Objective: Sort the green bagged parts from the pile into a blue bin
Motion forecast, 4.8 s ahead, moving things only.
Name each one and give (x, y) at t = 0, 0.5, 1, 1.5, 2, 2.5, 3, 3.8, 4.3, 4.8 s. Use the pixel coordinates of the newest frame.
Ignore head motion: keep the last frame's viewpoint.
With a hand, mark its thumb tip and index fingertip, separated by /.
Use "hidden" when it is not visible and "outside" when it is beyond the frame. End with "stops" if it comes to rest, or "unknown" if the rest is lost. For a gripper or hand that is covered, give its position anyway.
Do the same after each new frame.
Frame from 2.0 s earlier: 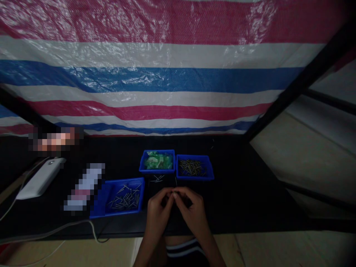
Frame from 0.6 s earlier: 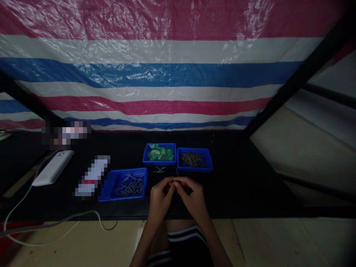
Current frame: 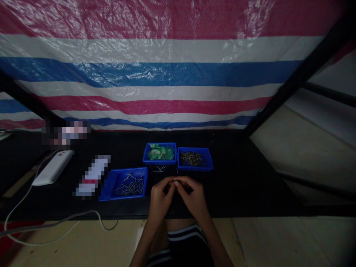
thin metal pin: (175, 180) (175, 180) (189, 163) hidden hidden hidden hidden hidden hidden hidden
thin metal pin: (177, 171) (177, 171) (177, 171) (177, 172) (176, 175) (176, 176) (175, 179) stops
left hand: (175, 183)/(179, 179) (176, 182)/(179, 180) (176, 180)/(180, 180) (171, 179)/(172, 190) (172, 179)/(174, 189) (174, 178)/(174, 177) (174, 181)/(174, 181) stops
right hand: (177, 182)/(173, 180) (179, 181)/(175, 180) (190, 163)/(199, 156) (178, 179)/(177, 176) (181, 178)/(179, 179) (181, 177)/(180, 180) (177, 181)/(176, 181) stops

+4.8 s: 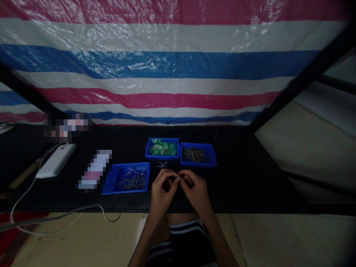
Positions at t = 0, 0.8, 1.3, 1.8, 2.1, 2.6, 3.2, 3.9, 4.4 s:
thin metal pin: (179, 177) (179, 176) (179, 176) (178, 175) (176, 173) (135, 176) hidden hidden hidden
left hand: (178, 178)/(179, 178) (178, 178)/(179, 177) (177, 178)/(178, 177) (176, 177)/(176, 176) (173, 174)/(174, 174) (165, 172)/(176, 170) (169, 186)/(171, 196) (139, 196)/(137, 189) (143, 192)/(141, 188)
right hand: (180, 178)/(178, 175) (180, 178)/(178, 176) (180, 178)/(177, 176) (179, 179)/(176, 177) (181, 177)/(179, 178) (142, 177)/(141, 177) (168, 172)/(164, 166) (155, 182)/(151, 169) (161, 190)/(158, 173)

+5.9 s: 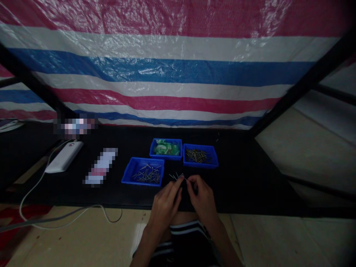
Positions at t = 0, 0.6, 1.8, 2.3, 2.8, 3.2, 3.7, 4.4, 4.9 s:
thin metal pin: (185, 179) (183, 179) (182, 180) (182, 180) (182, 181) (182, 181) (183, 180) (160, 168) hidden
left hand: (179, 192)/(184, 180) (182, 183)/(187, 182) (181, 182)/(186, 179) (181, 182)/(186, 179) (181, 183)/(186, 179) (181, 183)/(186, 179) (181, 183)/(186, 181) (186, 196)/(187, 195) (183, 196)/(185, 203)
right hand: (190, 181)/(188, 183) (184, 180)/(183, 181) (184, 182)/(182, 182) (184, 182)/(182, 182) (184, 182)/(182, 183) (184, 182)/(183, 183) (185, 181)/(184, 181) (164, 170)/(161, 166) (185, 182)/(182, 177)

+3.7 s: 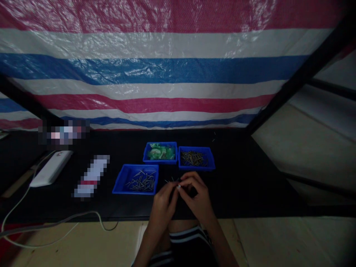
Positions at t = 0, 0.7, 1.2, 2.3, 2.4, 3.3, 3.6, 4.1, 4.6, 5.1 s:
thin metal pin: (179, 186) (153, 176) hidden hidden hidden hidden hidden hidden hidden hidden
left hand: (177, 189)/(182, 186) (183, 202)/(185, 201) (180, 202)/(182, 210) (178, 193)/(184, 187) stops
right hand: (181, 187)/(180, 187) (157, 178)/(154, 174) (181, 187)/(178, 182) (183, 188)/(182, 190) (182, 189)/(181, 190) stops

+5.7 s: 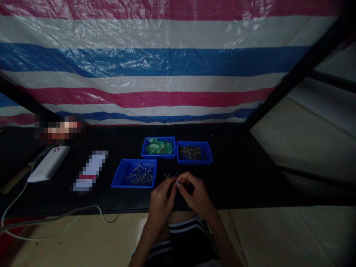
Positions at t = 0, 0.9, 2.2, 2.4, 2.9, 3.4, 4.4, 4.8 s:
left hand: (176, 185)/(180, 179) (176, 193)/(179, 193) (176, 183)/(176, 178) (176, 185)/(179, 182) (175, 185)/(179, 181) (176, 185)/(179, 182) stops
right hand: (179, 184)/(177, 184) (166, 172)/(161, 165) (181, 181)/(178, 178) (180, 184)/(177, 182) (179, 185)/(177, 183) stops

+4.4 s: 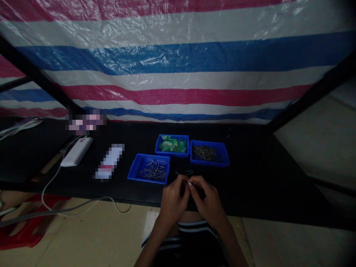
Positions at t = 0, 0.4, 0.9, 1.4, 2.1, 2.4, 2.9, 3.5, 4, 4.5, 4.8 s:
thin metal pin: hidden hidden hidden hidden hidden hidden (189, 176) (189, 177) (190, 180) (187, 183) (188, 183)
left hand: (188, 185)/(190, 184) (188, 185)/(190, 184) (188, 185)/(189, 182) (190, 186)/(192, 187) (189, 190)/(191, 191) (190, 187)/(189, 196) (190, 186)/(189, 194) (186, 182)/(187, 173) (188, 184)/(191, 181) (186, 183)/(189, 183) (186, 186)/(190, 184)
right hand: (191, 186)/(188, 185) (191, 186)/(189, 185) (191, 186)/(188, 183) (196, 181)/(195, 181) (175, 165)/(173, 159) (192, 176)/(190, 169) (190, 175)/(190, 176) (192, 180)/(191, 180) (193, 182)/(190, 182) (190, 184)/(190, 185) (190, 186)/(189, 183)

